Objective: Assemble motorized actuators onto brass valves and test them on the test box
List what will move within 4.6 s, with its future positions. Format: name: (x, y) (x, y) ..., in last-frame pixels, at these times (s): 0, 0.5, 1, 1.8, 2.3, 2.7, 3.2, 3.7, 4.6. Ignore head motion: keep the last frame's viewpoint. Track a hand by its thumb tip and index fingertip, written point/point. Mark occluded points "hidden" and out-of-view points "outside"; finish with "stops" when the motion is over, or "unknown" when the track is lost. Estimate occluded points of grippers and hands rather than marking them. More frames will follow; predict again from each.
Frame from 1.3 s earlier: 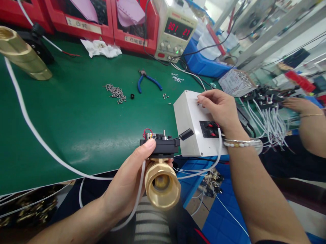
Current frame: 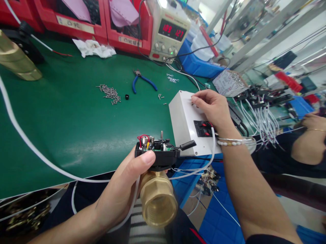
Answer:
brass valve with black motorized actuator: (158, 178) (157, 174) (157, 170) (156, 179) (162, 182) (162, 182) (164, 182) (161, 182) (167, 190)
right hand: (191, 99)/(192, 99) (191, 100)/(191, 99) (191, 99)/(191, 98) (186, 98)/(189, 98) (198, 88)/(191, 102) (199, 87)/(191, 103) (199, 87)/(192, 103) (199, 86)/(192, 103) (202, 85)/(192, 103)

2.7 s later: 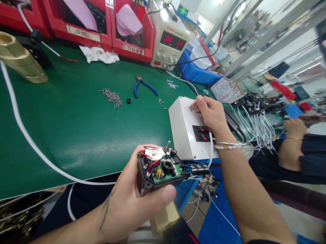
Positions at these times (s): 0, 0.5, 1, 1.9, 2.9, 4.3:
brass valve with black motorized actuator: (162, 184) (164, 184) (161, 185) (166, 193) (158, 174) hidden
left hand: (182, 189)/(165, 160) (185, 194)/(166, 156) (168, 159)/(170, 168) (178, 172)/(171, 158) (158, 147)/(169, 164) unknown
right hand: (198, 95)/(191, 108) (198, 94)/(191, 109) (198, 93)/(191, 108) (200, 93)/(191, 109) (195, 94)/(191, 109) (208, 87)/(193, 108)

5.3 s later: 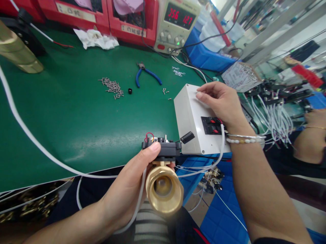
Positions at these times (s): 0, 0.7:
right hand: (193, 95)/(197, 94) (200, 83)/(199, 94)

